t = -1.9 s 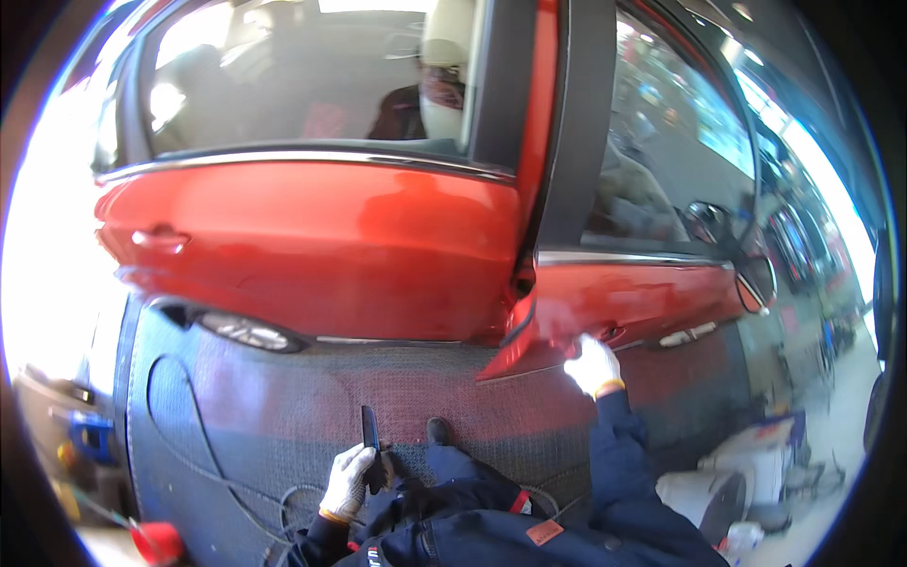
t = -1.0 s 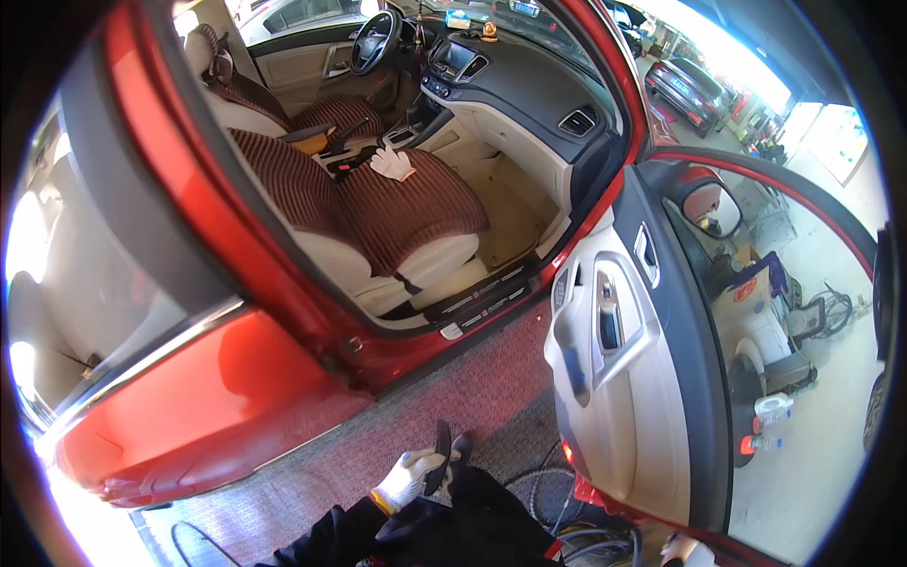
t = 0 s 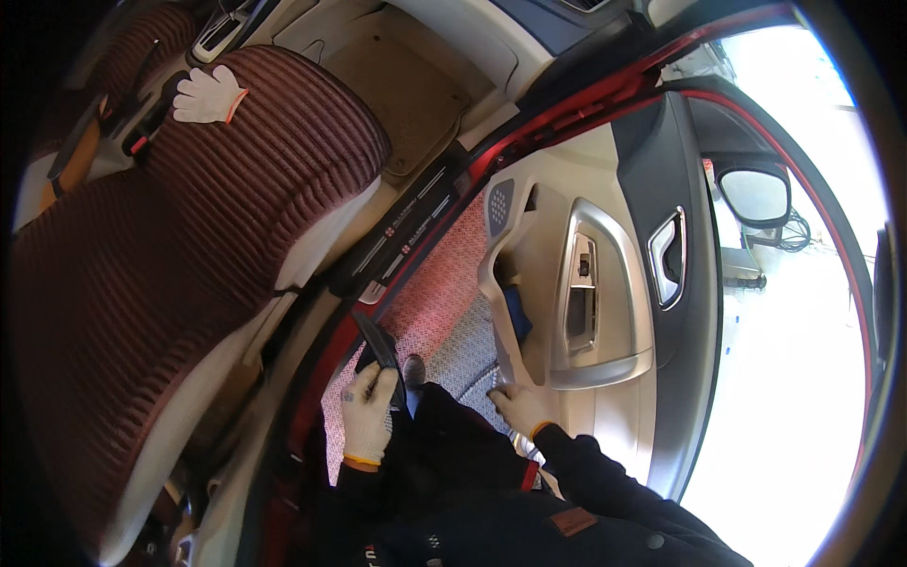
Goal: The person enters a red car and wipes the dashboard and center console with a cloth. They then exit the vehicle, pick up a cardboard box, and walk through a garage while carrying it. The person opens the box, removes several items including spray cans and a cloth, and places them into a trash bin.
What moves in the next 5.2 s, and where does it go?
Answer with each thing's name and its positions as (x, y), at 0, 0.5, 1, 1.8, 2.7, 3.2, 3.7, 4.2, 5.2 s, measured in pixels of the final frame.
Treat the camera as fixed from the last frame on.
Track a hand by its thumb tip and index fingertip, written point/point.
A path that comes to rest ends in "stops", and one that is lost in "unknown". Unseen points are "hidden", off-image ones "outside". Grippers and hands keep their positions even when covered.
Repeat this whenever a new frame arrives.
long black plastic trim piece: (383, 357) (409, 341) (353, 189) (359, 192) (349, 200) outside outside stops
left hand: (392, 370)/(393, 363) (424, 377)/(424, 373) (376, 331)/(389, 336) (229, 258)/(235, 264) (233, 267)/(237, 273) (229, 267)/(234, 274) (231, 270)/(236, 276) stops
right hand: (493, 396)/(493, 398) (412, 351)/(424, 359) (351, 181)/(365, 195) (363, 193)/(376, 203) (348, 203)/(358, 210) outside outside outside outside

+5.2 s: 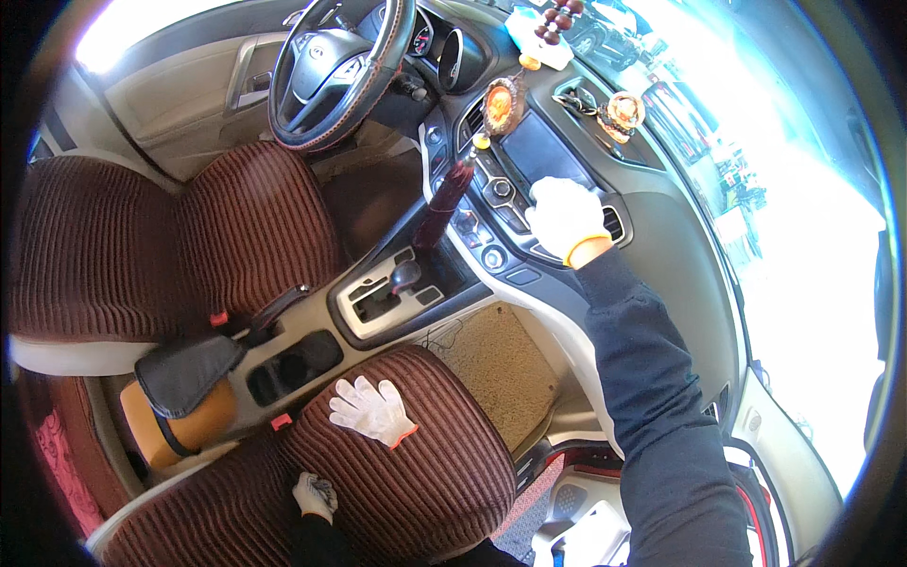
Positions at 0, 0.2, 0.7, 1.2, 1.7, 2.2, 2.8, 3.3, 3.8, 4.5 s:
long black plastic trim piece: (522, 183) (523, 183) (510, 178) (485, 184) (510, 160) (514, 163) (513, 172) (521, 176) (528, 181) (516, 171)
right hand: (537, 202)/(538, 201) (539, 201)/(541, 202) (521, 195)/(525, 198) (505, 171)/(501, 164) (512, 153)/(495, 133) (524, 172)/(525, 164) (509, 160)/(505, 152) (543, 188)/(544, 189) (565, 186)/(560, 180) (530, 188)/(534, 188)

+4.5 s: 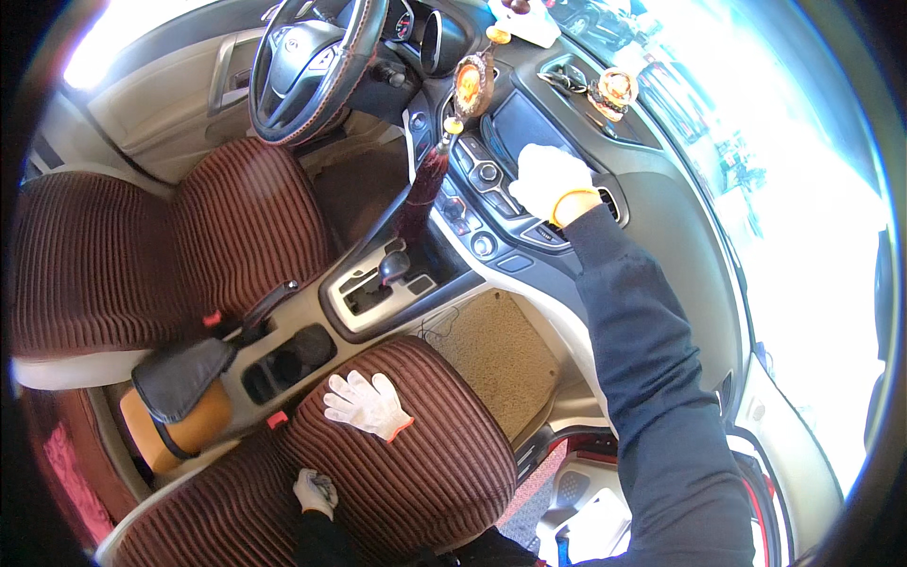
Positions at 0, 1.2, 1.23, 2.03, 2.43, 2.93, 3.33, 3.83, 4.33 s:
beige glove compartment: (567, 347) (567, 347) (567, 347) (567, 347) (567, 347) (586, 366) (553, 376) (536, 380) (536, 380)
left hand: (307, 468)/(313, 480) (312, 469)/(317, 481) (313, 470)/(318, 481) (310, 469)/(316, 480) (307, 470)/(312, 479) (289, 464)/(297, 474) (282, 458)/(285, 469) (277, 449)/(284, 459) (271, 449)/(280, 462)
right hand: (523, 172)/(528, 171) (501, 135)/(495, 130) (502, 136)/(496, 131) (542, 171)/(538, 167) (527, 307)/(524, 309) (551, 343)/(551, 340) (513, 358)/(517, 357) (512, 425)/(500, 405) (551, 333)/(551, 309)

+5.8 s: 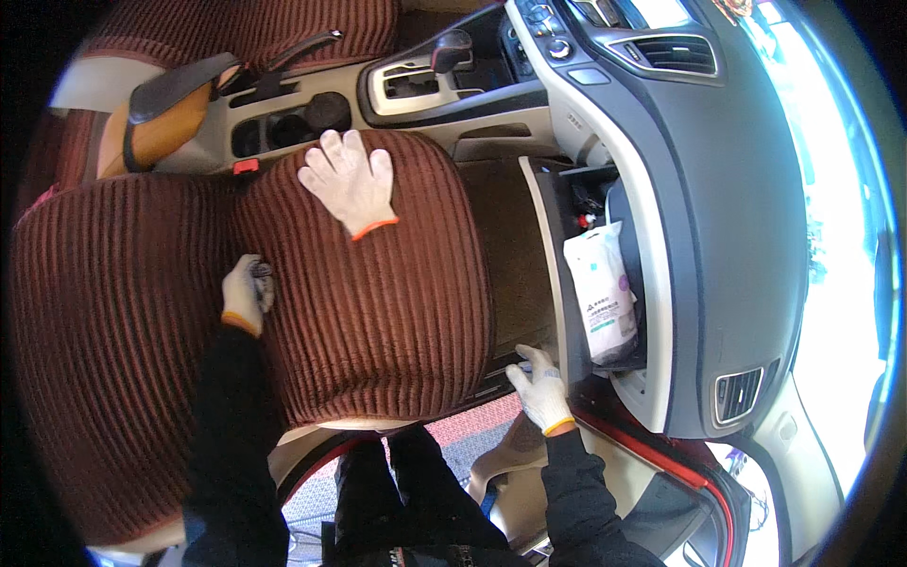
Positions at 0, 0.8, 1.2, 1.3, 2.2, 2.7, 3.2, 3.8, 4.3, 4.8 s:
long black plastic trim piece: (625, 10) (625, 10) (625, 10) (625, 10) (630, 41) (631, 28) (634, 15) (512, 355) (489, 195) (462, 164)
beige glove compartment: (557, 276) (572, 269) (614, 269) (623, 258) stops
left hand: (261, 250)/(268, 263) (398, 232)/(406, 240) (255, 247)/(269, 270) (259, 248)/(272, 275) (277, 253)/(284, 280) (271, 251)/(278, 279) (261, 250)/(270, 275) (245, 230)/(253, 254) (229, 234)/(247, 258) (217, 252)/(237, 280)
right hand: (512, 367)/(522, 347) (544, 356)/(565, 331) (579, 319)/(588, 305) (585, 263)/(598, 244) (626, 37)/(647, 20) (625, 26)/(645, 14) (640, 42)/(643, 33) (516, 358)/(522, 350) (496, 201)/(498, 184) (467, 162)/(469, 155)

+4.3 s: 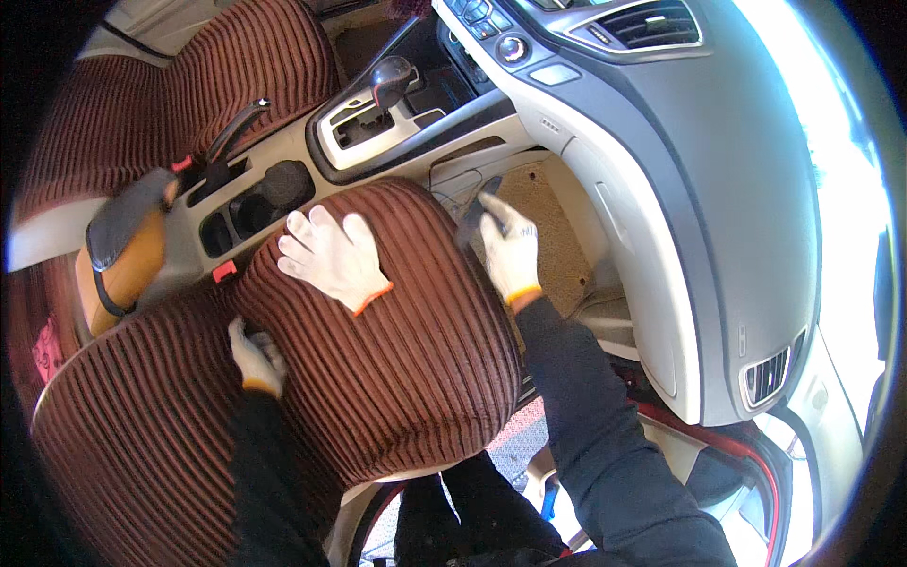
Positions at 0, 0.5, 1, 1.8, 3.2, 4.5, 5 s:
long black plastic trim piece: (478, 213) (441, 184) (460, 167) (459, 159) (473, 172) (475, 167) (479, 166)
thin black charging cable: (461, 183) (461, 183) (461, 183) (460, 178) (456, 250) stops
left hand: (234, 318)/(259, 334) (229, 339)/(257, 359) (217, 345)/(243, 367) (214, 344)/(234, 372) (229, 348)/(250, 371) stops
right hand: (486, 215)/(483, 196) (446, 180)/(446, 170) (462, 158)/(470, 155) (412, 180)/(419, 184) (448, 194)/(450, 181) (458, 176)/(466, 167) (456, 176)/(469, 170)

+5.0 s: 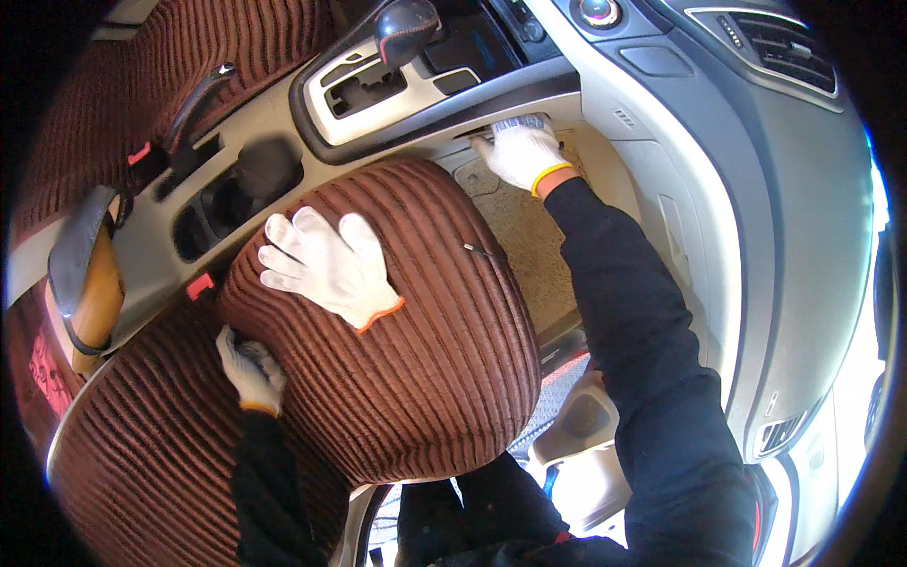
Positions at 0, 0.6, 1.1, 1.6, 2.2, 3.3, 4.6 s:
red car front passenger door: (595, 475) (595, 475) (595, 475) (595, 475) (595, 475) (595, 475) (609, 463)
thin black charging cable: (486, 255) (486, 255) (486, 255) (499, 226) (476, 161) hidden hidden
left hand: (228, 330)/(245, 346) (222, 329)/(240, 342) (220, 324)/(241, 345) (217, 323)/(237, 340) (219, 314)/(240, 342) (462, 407)/(454, 410) (295, 444)/(293, 436)
right hand: (475, 138)/(489, 131) (470, 144)/(475, 133) (464, 144)/(474, 125) (497, 244)/(501, 241) (483, 145)/(483, 140) (483, 501)/(479, 503) outside

